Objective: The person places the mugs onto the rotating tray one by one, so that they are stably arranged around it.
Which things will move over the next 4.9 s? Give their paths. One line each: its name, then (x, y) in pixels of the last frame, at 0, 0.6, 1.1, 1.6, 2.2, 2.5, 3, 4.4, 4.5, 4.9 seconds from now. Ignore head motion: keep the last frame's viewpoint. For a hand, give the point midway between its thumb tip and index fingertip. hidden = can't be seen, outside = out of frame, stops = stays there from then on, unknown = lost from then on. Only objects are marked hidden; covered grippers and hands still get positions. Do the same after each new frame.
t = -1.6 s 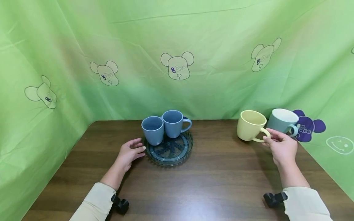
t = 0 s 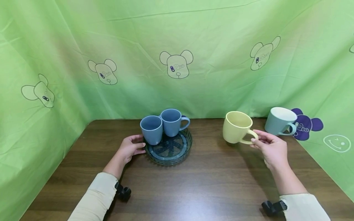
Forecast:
yellow mug: (237, 127) (232, 127) (227, 127) (224, 127) (219, 127) (216, 125) (211, 125) (191, 122) (189, 122) (184, 121)
blue mug: (152, 130) (151, 131) (151, 132) (151, 132) (151, 134) (151, 135) stops
blue mug: (171, 122) (169, 122) (169, 122) (168, 122) (167, 122) (165, 122) (164, 122) stops
right hand: (260, 135) (255, 134) (250, 134) (246, 134) (242, 133) (240, 132) (235, 131) (214, 127) (213, 127) (208, 127)

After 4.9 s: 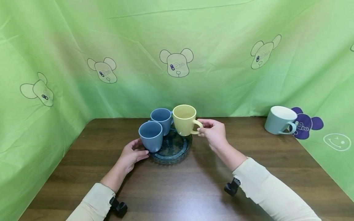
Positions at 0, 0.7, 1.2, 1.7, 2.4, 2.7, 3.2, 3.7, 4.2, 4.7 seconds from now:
yellow mug: (184, 120) (180, 126) (180, 126) (179, 126) (178, 124) (178, 124) (178, 124) (177, 124) stops
blue mug: (151, 136) (151, 137) (151, 137) (152, 137) (153, 139) (153, 139) (153, 139) (154, 140) (155, 141) (156, 141)
blue mug: (161, 120) (160, 119) (160, 119) (159, 119) (157, 119) (156, 119) (156, 119) (156, 119) stops
left hand: (155, 145) (155, 146) (155, 146) (153, 145) (151, 140) (152, 137) (154, 136) (154, 137) (154, 139) (154, 141)
right hand: (208, 126) (202, 130) (200, 132) (200, 131) (202, 129) (206, 129) (212, 130) (218, 129) (226, 128) (235, 129)

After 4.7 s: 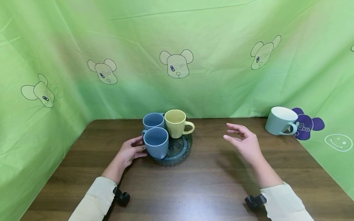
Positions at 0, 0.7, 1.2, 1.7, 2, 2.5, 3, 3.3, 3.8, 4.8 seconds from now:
right hand: (235, 130) (255, 129) (268, 130) (279, 131) (287, 132) (294, 132) (301, 131) stops

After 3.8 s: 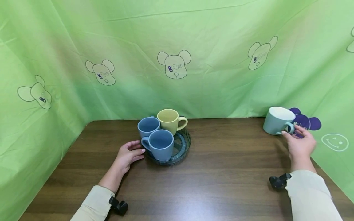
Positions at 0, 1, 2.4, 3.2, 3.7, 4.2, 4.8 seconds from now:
teal mug with white interior: (279, 121) (280, 122) (274, 123) (266, 124) (261, 126) (255, 125) (243, 126)
blue mug: (161, 145) (161, 145) (161, 145) (163, 145) (163, 145) (165, 145) (169, 145)
right hand: (297, 128) (299, 130) (296, 131) (291, 135) (285, 137) (280, 136) (269, 136)

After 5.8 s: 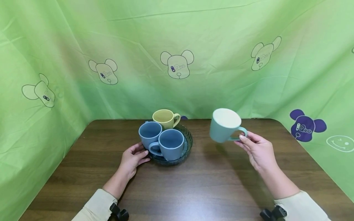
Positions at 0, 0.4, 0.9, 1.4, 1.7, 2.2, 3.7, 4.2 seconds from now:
teal mug with white interior: (225, 125) (219, 124) (212, 124) (203, 124) (198, 123) (190, 122) (182, 124) hidden
right hand: (249, 134) (243, 133) (235, 132) (226, 131) (222, 129) (213, 129) (200, 135) unknown

